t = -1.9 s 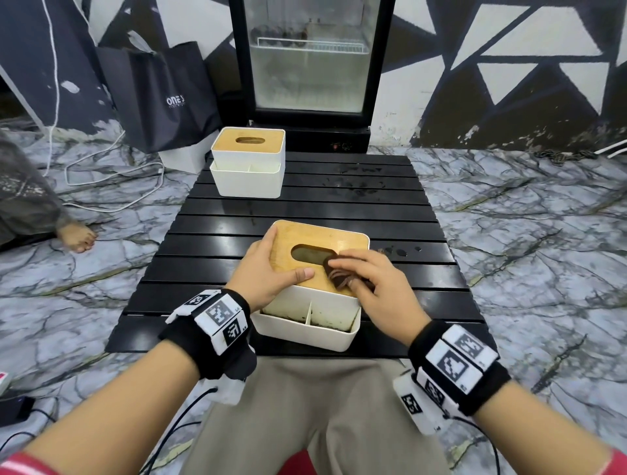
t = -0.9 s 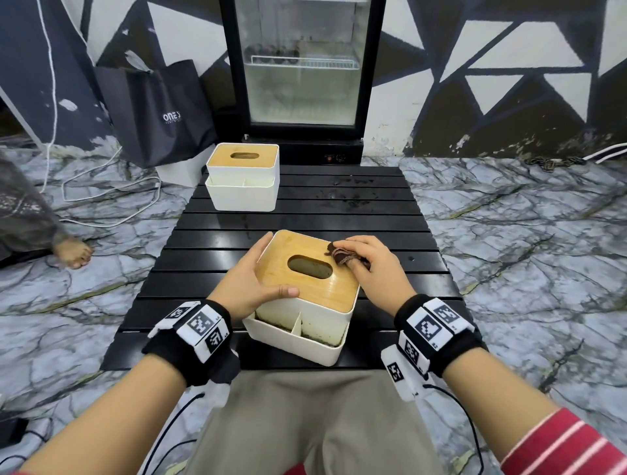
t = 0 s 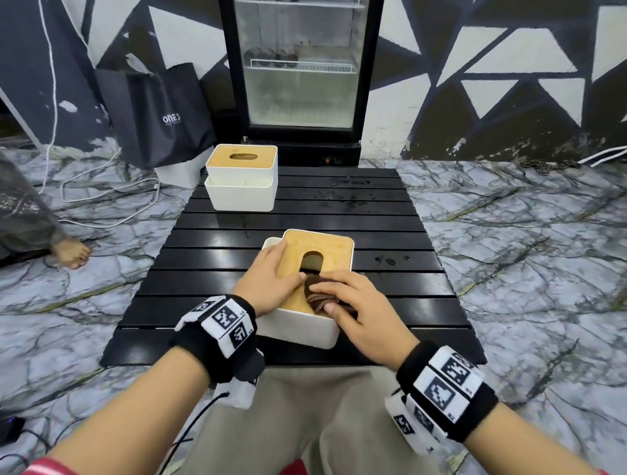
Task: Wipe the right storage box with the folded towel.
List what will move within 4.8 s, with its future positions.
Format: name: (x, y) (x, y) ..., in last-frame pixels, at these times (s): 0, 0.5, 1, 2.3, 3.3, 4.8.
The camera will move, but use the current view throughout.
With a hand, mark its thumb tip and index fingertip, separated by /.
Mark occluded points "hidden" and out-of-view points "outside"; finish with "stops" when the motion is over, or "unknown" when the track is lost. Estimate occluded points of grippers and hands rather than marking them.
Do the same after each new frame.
folded brown towel: (319, 297) (330, 252) (321, 293) (345, 262) (333, 275) (332, 255)
left hand: (309, 270)/(284, 237) (302, 267)/(288, 235) (303, 269)/(291, 236) (304, 261)/(301, 231) (286, 257)/(273, 229) (288, 259)/(277, 232)
right hand: (328, 305)/(310, 289) (340, 257)/(323, 245) (334, 298)/(312, 284) (355, 267)/(335, 252) (344, 279)/(322, 267) (340, 256)/(319, 245)

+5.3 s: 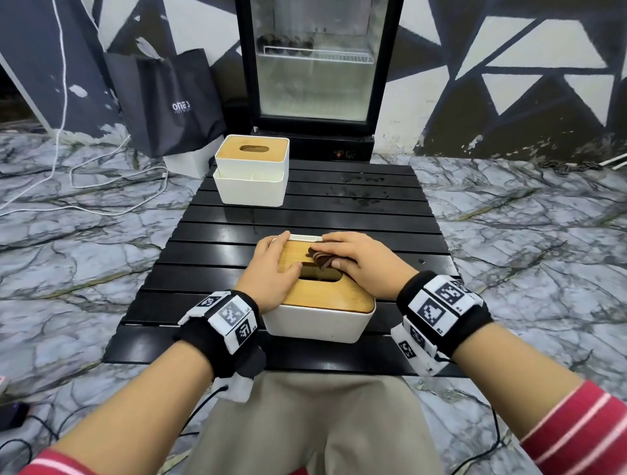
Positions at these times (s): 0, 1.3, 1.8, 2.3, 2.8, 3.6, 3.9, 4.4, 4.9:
white storage box with wooden lid: (318, 288) (318, 289) (319, 285) (325, 286) (317, 270) (298, 258) (296, 260) (319, 264) (323, 274)
folded brown towel: (322, 259) (345, 300) (362, 258) (388, 262) (364, 235) (321, 237) (314, 225) (360, 236) (379, 314)
left hand: (298, 260)/(287, 229) (299, 259)/(285, 230) (298, 278)/(268, 249) (338, 323)/(348, 276) (308, 251)/(319, 225) (287, 234)/(296, 211) (291, 235)/(295, 212) (313, 246)/(321, 219) (352, 304)/(356, 274)
right hand: (332, 260)/(310, 244) (362, 306)/(333, 290) (378, 264)/(353, 250) (392, 260)/(377, 241) (375, 247)/(362, 219) (336, 249)/(322, 219) (329, 239)/(315, 208) (372, 248)/(357, 220) (383, 324)/(370, 297)

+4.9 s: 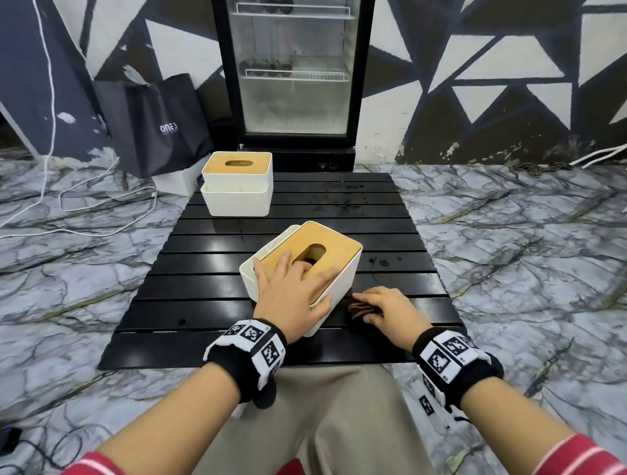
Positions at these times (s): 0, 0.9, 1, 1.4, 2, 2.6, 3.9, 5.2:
white storage box with wooden lid: (305, 272) (307, 271) (306, 270) (286, 270) (285, 264) (297, 254) (347, 181) (348, 184)
left hand: (331, 296)/(336, 271) (293, 283)/(294, 253) (287, 280)/(292, 254) (282, 284)/(284, 269) (258, 280)/(256, 263) (264, 283)/(266, 251) (322, 192)/(323, 171) (324, 207)/(325, 181)
right hand: (365, 318)/(352, 294) (296, 302)/(296, 280) (291, 305)/(295, 283) (330, 271)/(316, 256) (322, 271)/(308, 259) (333, 273)/(321, 246) (372, 194)/(368, 173) (371, 199)/(366, 179)

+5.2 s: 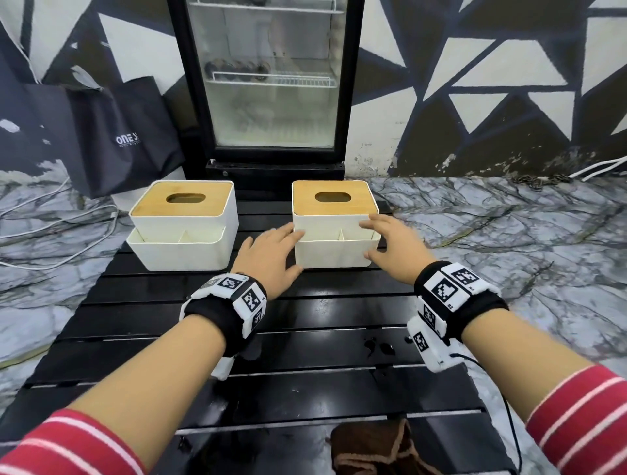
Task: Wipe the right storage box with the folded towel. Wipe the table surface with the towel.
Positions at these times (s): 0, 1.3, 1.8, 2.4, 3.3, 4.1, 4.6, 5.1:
folded brown towel: (377, 451) (360, 374) (354, 345) (357, 336) (369, 373) (257, 359) (241, 382) (233, 384)
left hand: (302, 264)/(302, 226) (329, 405)/(323, 347) (330, 405)/(323, 347) (330, 405)/(323, 347) (330, 407)/(323, 348) (199, 433)/(188, 353) (204, 446)/(189, 356) (204, 446)/(189, 357)
right hand: (366, 253)/(359, 224) (363, 401)/(349, 358) (373, 383)/(346, 342) (378, 368)/(357, 335) (388, 410)/(359, 379) (247, 397)/(242, 339) (240, 419)/(207, 374) (219, 431)/(190, 378)

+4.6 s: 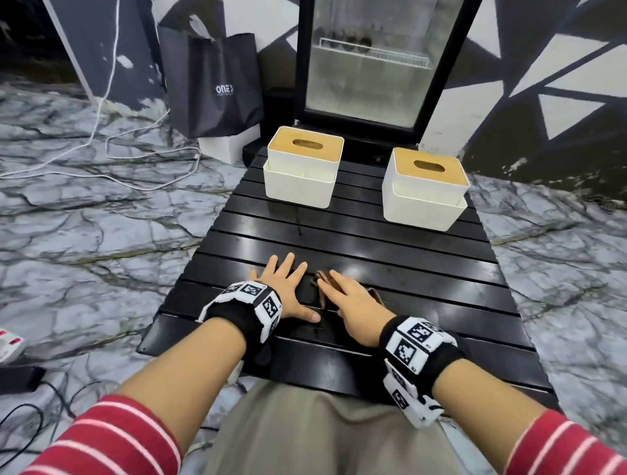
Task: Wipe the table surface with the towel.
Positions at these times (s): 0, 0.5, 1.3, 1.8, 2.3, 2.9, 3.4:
folded brown towel: (335, 292) (330, 291) (236, 298) (237, 306) (247, 319) (373, 317) (442, 344)
left hand: (319, 318)/(305, 261) (319, 319)/(305, 262) (231, 342)/(216, 277) (230, 342)/(216, 277) (234, 348)/(215, 279) (366, 331)/(350, 276) (444, 384)/(412, 318)
right hand: (342, 310)/(320, 275) (327, 314)/(308, 275) (249, 308)/(234, 273) (259, 316)/(232, 291) (262, 346)/(228, 319) (388, 349)/(361, 312) (455, 368)/(438, 331)

